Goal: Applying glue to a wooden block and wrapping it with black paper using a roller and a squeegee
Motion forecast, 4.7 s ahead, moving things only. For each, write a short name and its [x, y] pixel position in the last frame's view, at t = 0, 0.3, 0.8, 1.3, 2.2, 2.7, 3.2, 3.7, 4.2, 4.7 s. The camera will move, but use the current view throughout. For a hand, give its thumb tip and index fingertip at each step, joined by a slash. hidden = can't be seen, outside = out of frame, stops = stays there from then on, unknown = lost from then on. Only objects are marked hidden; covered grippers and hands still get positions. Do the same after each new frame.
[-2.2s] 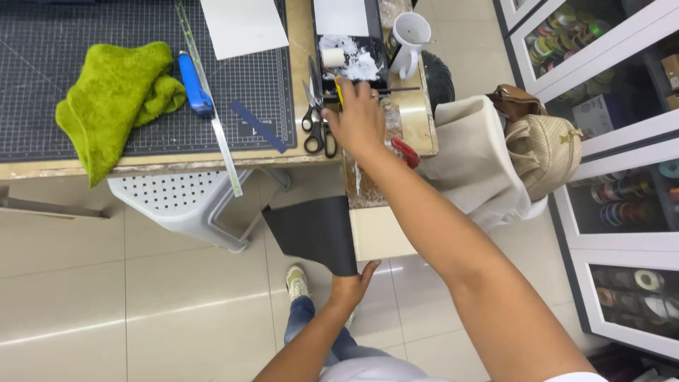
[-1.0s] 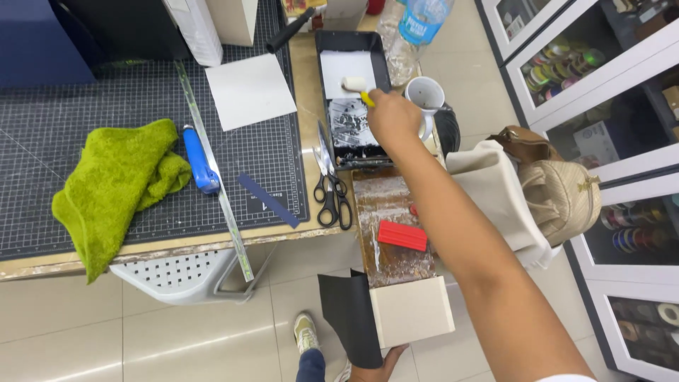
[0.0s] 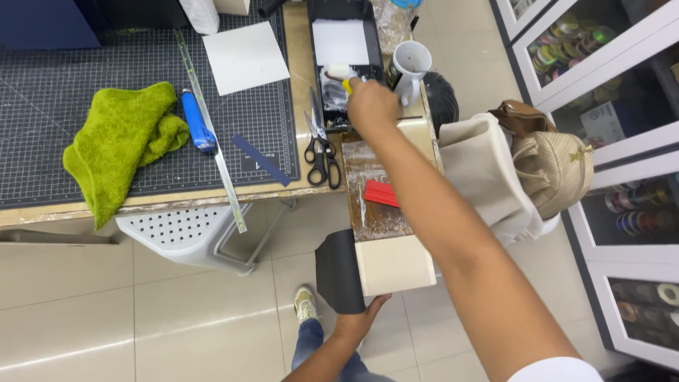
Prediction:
small glue roller with yellow handle: [346, 84] [343, 93] [384, 171] [445, 316] [435, 312] [438, 321] [438, 313] [421, 288] [398, 290] [394, 328]
left hand: [389, 297]/[372, 281] [389, 292]/[376, 276] [382, 293]/[354, 271] [382, 290]/[354, 267] [377, 293]/[352, 270] [381, 292]/[354, 268] [379, 292]/[355, 267] [379, 290]/[357, 265] [379, 293]/[358, 271] [379, 292]/[360, 271]
right hand: [364, 96]/[354, 89] [357, 105]/[349, 96] [400, 198]/[397, 176] [458, 349]/[453, 326] [445, 344]/[442, 321] [450, 357]/[447, 332] [449, 348]/[448, 324] [431, 317]/[429, 294] [406, 322]/[404, 298] [408, 365]/[404, 339]

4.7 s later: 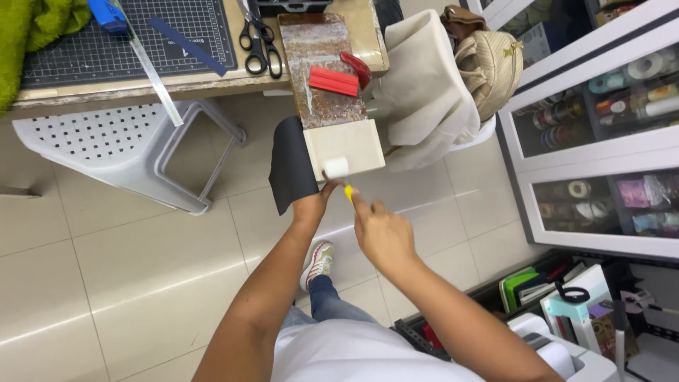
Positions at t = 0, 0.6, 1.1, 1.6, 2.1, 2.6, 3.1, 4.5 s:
small glue roller with yellow handle: [346, 188] [336, 164] [342, 190] [334, 163] [334, 160] [403, 170] [381, 155] [407, 117]
left hand: [334, 184]/[313, 166] [333, 180]/[311, 160] [329, 180]/[312, 163] [334, 180]/[309, 158] [334, 184]/[312, 162] [334, 180]/[307, 159] [341, 177]/[306, 154] [337, 173]/[315, 152]
right hand: [361, 217]/[356, 197] [348, 191]/[345, 170] [357, 217]/[352, 198] [346, 187]/[342, 169] [345, 186]/[341, 165] [430, 174]/[417, 168] [409, 158]/[394, 151] [437, 115]/[422, 108]

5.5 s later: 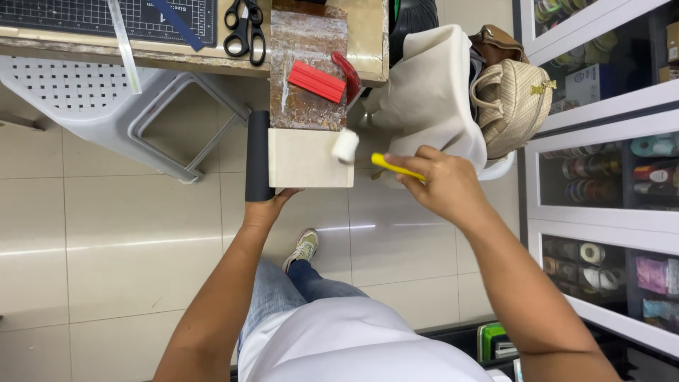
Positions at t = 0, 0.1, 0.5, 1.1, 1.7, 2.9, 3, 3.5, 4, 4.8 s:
small glue roller with yellow handle: [376, 159] [361, 147] [354, 191] [345, 108] [300, 10] stops
thin brown paintbrush: hidden hidden hidden outside outside outside outside outside [260, 144] [242, 146]
left hand: [299, 187]/[276, 155] [300, 189]/[275, 156] [296, 190]/[275, 160] [297, 189]/[276, 158] [292, 185]/[276, 161] [292, 193]/[281, 166] stops
right hand: [401, 176]/[388, 162] [373, 173]/[374, 161] [356, 217]/[358, 196] [326, 121]/[332, 92] outside outside outside outside [272, 152]/[265, 151] [250, 153]/[250, 162]

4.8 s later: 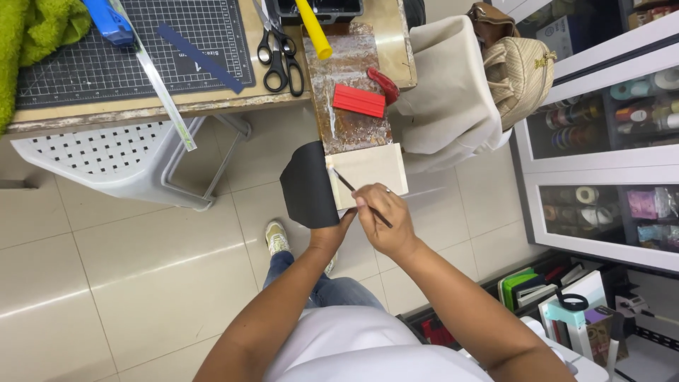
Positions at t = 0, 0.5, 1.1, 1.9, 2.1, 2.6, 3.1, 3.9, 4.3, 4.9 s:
thin brown paintbrush: [361, 196] [357, 188] [375, 225] [365, 236] [368, 249] [366, 242] [373, 228] [376, 240] [367, 204] [363, 188]
right hand: [357, 197]/[352, 204] [355, 187]/[349, 192] [370, 222]/[367, 227] [362, 240]/[359, 238] [365, 257]/[363, 253] [362, 248]/[359, 243] [370, 238]/[372, 236] [369, 243]/[366, 248] [363, 205]/[359, 212] [357, 189]/[354, 198]

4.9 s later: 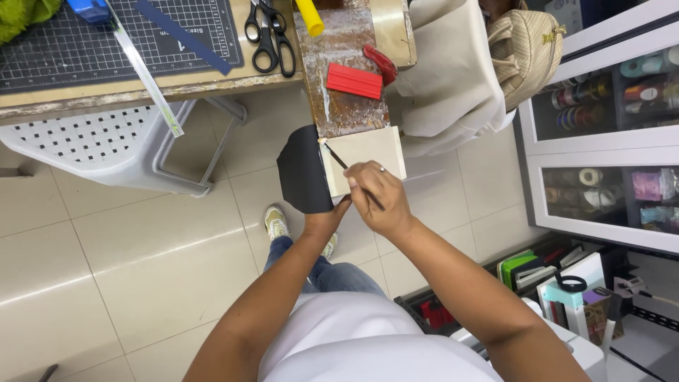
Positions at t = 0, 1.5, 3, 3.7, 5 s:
thin brown paintbrush: [353, 176] outside [447, 171] [464, 188] [459, 218]
right hand: [348, 177]/[346, 186] outside [448, 169]/[437, 171] [466, 185]/[454, 189] [459, 216]/[450, 221]

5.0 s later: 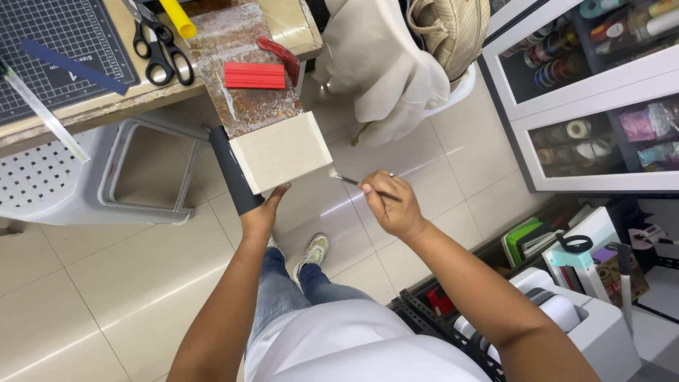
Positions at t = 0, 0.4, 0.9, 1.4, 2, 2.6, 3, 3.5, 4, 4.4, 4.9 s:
thin brown paintbrush: [366, 187] [363, 180] [365, 176] [340, 137] [343, 135] [359, 164] [356, 168] [364, 181] [360, 131] outside outside
black paper sheet: [234, 171] [234, 171] [234, 171] [234, 172] [235, 172] [234, 171] [234, 172] [233, 172] [235, 172] [211, 180] [149, 187]
left hand: [288, 189]/[254, 168] [288, 188]/[252, 166] [288, 187]/[254, 164] [287, 184]/[250, 163] [287, 187]/[251, 165] [288, 188]/[252, 166] [288, 187]/[252, 165] [285, 189]/[250, 167] [285, 192]/[251, 173] [255, 219]/[222, 193] [269, 223]/[258, 216]
right hand: [363, 185]/[359, 192] [363, 179]/[356, 185] [364, 171]/[360, 178] [338, 132]/[333, 138] [343, 128]/[336, 136] [357, 161]/[351, 167] [354, 166]/[349, 175] [363, 180]/[357, 186] [374, 128]/[363, 136] outside [267, 65]/[264, 60]

